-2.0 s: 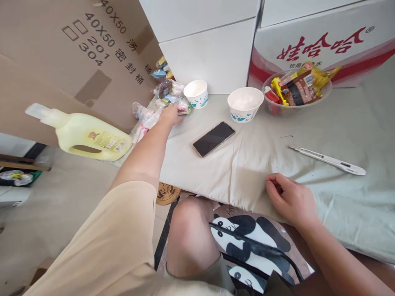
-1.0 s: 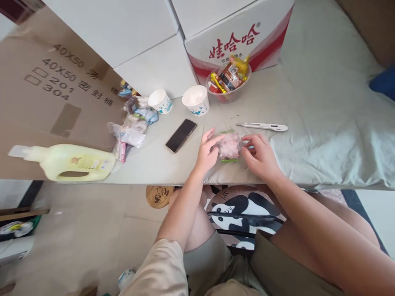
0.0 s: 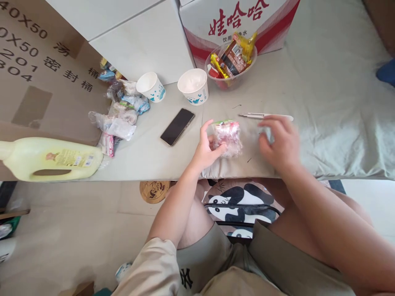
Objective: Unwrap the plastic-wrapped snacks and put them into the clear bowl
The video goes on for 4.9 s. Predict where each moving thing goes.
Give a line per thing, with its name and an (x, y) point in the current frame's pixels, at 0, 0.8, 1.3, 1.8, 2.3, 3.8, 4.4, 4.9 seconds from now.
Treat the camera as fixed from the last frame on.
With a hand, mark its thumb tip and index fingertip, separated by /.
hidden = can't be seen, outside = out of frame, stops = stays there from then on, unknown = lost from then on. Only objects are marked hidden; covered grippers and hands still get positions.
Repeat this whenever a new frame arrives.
green-edged cracker packet: (225, 137) (218, 123) (203, 121) (227, 138) (238, 138) (266, 128) (238, 10) (235, 46)
clear plastic wrap: (226, 139) (220, 124) (206, 121) (223, 136) (226, 135) (222, 143) (219, 157) (220, 157)
white utility knife: (267, 117) (249, 129) (247, 132) (278, 119) stops
left hand: (226, 144)/(212, 120) (228, 132)/(208, 111) (208, 121)/(191, 111) (206, 124)/(209, 129) (195, 131)/(193, 128) (209, 142)/(202, 140) (206, 143)/(200, 142) (209, 142)/(208, 142)
right hand: (261, 136)/(253, 126) (253, 134)/(243, 134) (253, 137)/(246, 144) (249, 145)/(246, 126) (268, 138)/(260, 130) (258, 137)/(262, 133) (230, 29)/(242, 10) (229, 41)/(243, 46)

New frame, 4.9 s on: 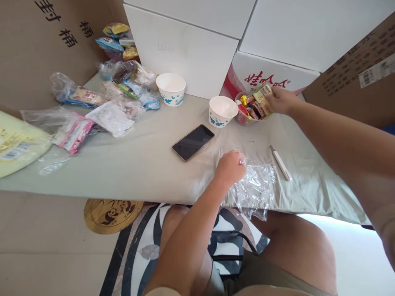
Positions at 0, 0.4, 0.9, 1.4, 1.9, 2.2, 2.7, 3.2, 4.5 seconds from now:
green-edged cracker packet: (264, 99) (254, 102) (263, 103) stops
clear plastic wrap: (252, 186) (254, 186) (247, 182) (249, 175) (254, 174) (254, 180) (264, 176) (263, 177) (272, 205)
left hand: (236, 168)/(240, 168) (237, 168)/(239, 167) (237, 164)/(237, 162) (237, 180)/(238, 163) (229, 156)/(224, 157) (231, 153)/(222, 155) (238, 163)/(229, 163) (236, 170)/(229, 155) (268, 191)/(266, 167)
right hand: (266, 96)/(270, 103) (249, 101)/(260, 104) (262, 173)/(257, 173) (255, 187)/(249, 174) (267, 218)/(260, 184) (269, 207)/(260, 195) (295, 181)/(293, 177) (291, 175)/(290, 176) (270, 198)/(264, 186)

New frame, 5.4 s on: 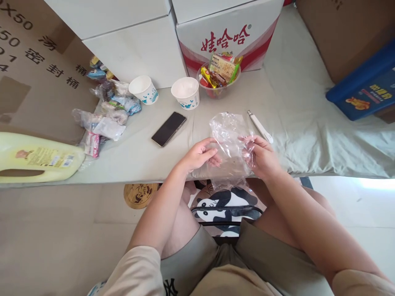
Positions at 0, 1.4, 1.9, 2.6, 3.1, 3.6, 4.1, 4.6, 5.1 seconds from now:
clear plastic wrap: (229, 148) (232, 159) (225, 155) (226, 157) (229, 148) (230, 154) (228, 149) (229, 148) (232, 142)
left hand: (221, 151)/(222, 145) (218, 145)/(222, 144) (210, 140)/(215, 137) (220, 149)/(220, 133) (221, 146)/(221, 140) (206, 138)/(207, 136) (178, 134)/(166, 121) (181, 129)/(166, 115) (224, 141)/(220, 141)
right hand: (244, 144)/(246, 144) (254, 144)/(248, 143) (234, 168)/(225, 165) (239, 149)/(238, 142) (236, 144)/(236, 151) (247, 140)/(248, 149) (237, 147)/(241, 139) (237, 148)/(241, 140) (238, 142)/(247, 131)

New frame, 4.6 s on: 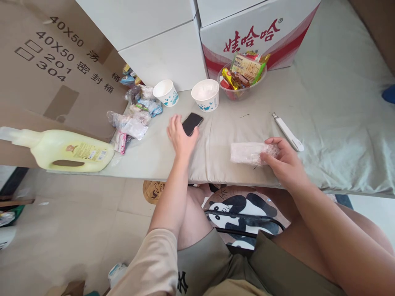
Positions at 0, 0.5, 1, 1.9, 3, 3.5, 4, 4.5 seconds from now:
clear plastic wrap: (250, 153) (254, 146) (272, 141) (254, 150) hidden hidden hidden hidden
dark snack packet with white back: (135, 127) (135, 127) (135, 127) (135, 127) (135, 127) (135, 127) (134, 133) (144, 133)
left hand: (199, 130)/(185, 116) (245, 145)/(240, 145) (250, 151)/(245, 144) (250, 153)/(247, 145) (209, 142)/(210, 141) (202, 142)/(202, 142) unknown
right hand: (260, 153)/(264, 145) (261, 147)/(272, 135) (254, 146)/(251, 147) (253, 153)/(262, 143) unknown

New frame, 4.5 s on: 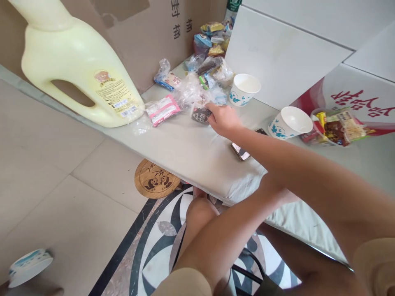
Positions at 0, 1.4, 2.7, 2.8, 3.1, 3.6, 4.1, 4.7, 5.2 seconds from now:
white utility knife: hidden (368, 195) (356, 199) stops
dark snack packet with white back: (202, 114) (323, 173) (327, 195) (324, 197) (330, 202) (341, 202) (339, 201) (336, 207) (331, 206)
clear plastic wrap: (199, 107) (324, 173) (325, 191) (319, 190) (323, 193) (328, 196) (325, 198) (329, 214) (321, 220)
right hand: (212, 116)/(204, 107) (374, 208)/(362, 203) (347, 209)/(343, 193) (341, 209)/(338, 191) (356, 212)/(351, 210) (386, 216)/(381, 202) (359, 215)/(349, 206) (346, 231)/(330, 234) (341, 222)/(331, 210)

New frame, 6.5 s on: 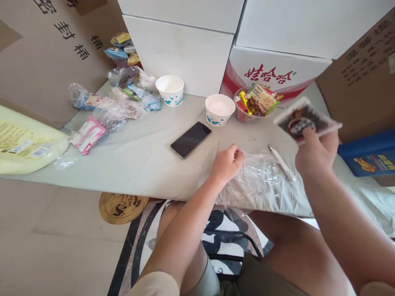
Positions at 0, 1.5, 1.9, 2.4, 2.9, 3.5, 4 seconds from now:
clear plastic wrap: (256, 181) (258, 170) (249, 165) (260, 168) (254, 177) (257, 161) (260, 165)
left hand: (241, 153)/(240, 159) (238, 184)/(240, 169) (234, 170)/(234, 163) (230, 164)/(231, 158) (224, 144)/(219, 144) (226, 157)/(227, 160) (227, 153)/(222, 156)

